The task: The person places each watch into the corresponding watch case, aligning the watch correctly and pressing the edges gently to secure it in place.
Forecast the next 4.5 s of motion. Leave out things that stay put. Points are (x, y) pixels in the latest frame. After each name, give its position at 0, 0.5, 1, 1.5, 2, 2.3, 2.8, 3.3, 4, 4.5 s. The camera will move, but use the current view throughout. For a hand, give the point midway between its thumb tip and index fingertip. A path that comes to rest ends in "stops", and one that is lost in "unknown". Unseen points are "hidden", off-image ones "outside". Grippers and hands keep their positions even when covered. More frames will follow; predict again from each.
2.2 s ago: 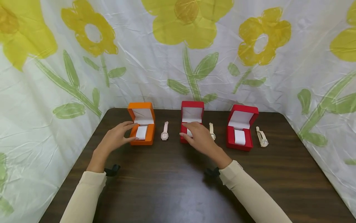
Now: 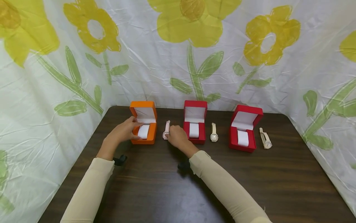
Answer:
pink wristwatch: (166, 133) (164, 134) (164, 133) (163, 133) (164, 132) (165, 132) (170, 133) (177, 132) (187, 129) (191, 128)
white watch cushion: (144, 131) (143, 131) (144, 132) (143, 131) (143, 130) (142, 130) (142, 131) (142, 128) (156, 128) (171, 129)
left hand: (140, 133) (140, 132) (140, 133) (139, 133) (138, 131) (138, 131) (138, 131) (139, 129) (153, 129) (168, 129)
right hand: (166, 136) (163, 137) (161, 136) (161, 136) (162, 134) (163, 135) (168, 135) (175, 135) (186, 131) (189, 128)

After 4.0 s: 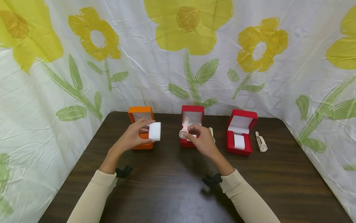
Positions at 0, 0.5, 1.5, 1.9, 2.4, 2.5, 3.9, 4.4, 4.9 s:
white watch cushion: (155, 131) (169, 132) (180, 132) (182, 132) stops
left hand: (152, 132) (166, 132) (178, 133) (179, 132) (179, 131) (179, 131) (178, 129) stops
right hand: (183, 134) (186, 131) stops

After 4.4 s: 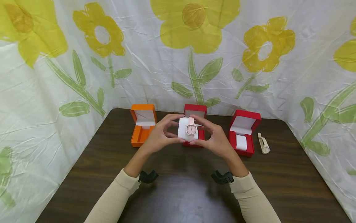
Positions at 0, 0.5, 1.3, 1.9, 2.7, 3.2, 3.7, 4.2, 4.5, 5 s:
pink wristwatch: (191, 129) (191, 129) (191, 129) (190, 130) (190, 132) (190, 130) (189, 130) (189, 130) (187, 128) (182, 129)

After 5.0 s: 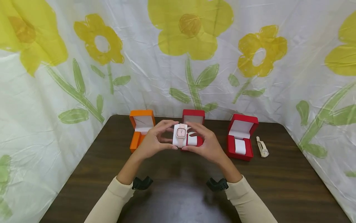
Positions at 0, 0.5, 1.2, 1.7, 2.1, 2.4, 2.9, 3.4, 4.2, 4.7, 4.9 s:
pink wristwatch: (181, 133) (171, 134) (159, 135) (151, 134) (147, 134) (145, 133) (144, 134) stops
white watch cushion: (180, 136) (170, 138) (158, 138) (152, 138) (147, 136) (145, 136) (143, 137) stops
left hand: (175, 136) (165, 136) (153, 137) (147, 137) (143, 136) (140, 136) (138, 136) stops
right hand: (182, 135) (172, 139) (159, 138) (153, 137) (149, 137) (147, 136) (144, 136) stops

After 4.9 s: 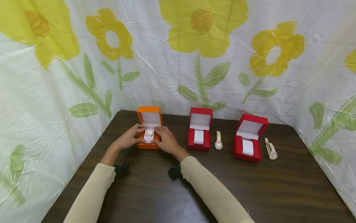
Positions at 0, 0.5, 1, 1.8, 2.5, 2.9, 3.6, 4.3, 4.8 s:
orange watch case: (150, 128) (150, 128) (150, 128) (150, 129) (149, 131) (149, 133) (149, 135) stops
left hand: (144, 134) (144, 134) (141, 135) (140, 138) (140, 139) (140, 139) stops
right hand: (151, 134) (151, 134) (161, 112) (155, 110) (151, 117) (151, 121) (150, 126) (148, 135) (148, 137)

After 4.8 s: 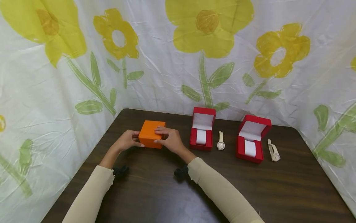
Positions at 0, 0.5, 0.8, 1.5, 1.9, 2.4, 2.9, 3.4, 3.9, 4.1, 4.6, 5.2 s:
left hand: (143, 140) (140, 131) (140, 126) (151, 125) (159, 125) (170, 128) (180, 128) (186, 130) (189, 132) (190, 132) (194, 134) (197, 136)
right hand: (151, 136) (153, 134) (161, 131) (183, 128) (197, 128) (211, 128) (220, 129) (222, 131) (222, 134) (222, 137) (221, 143) (219, 147)

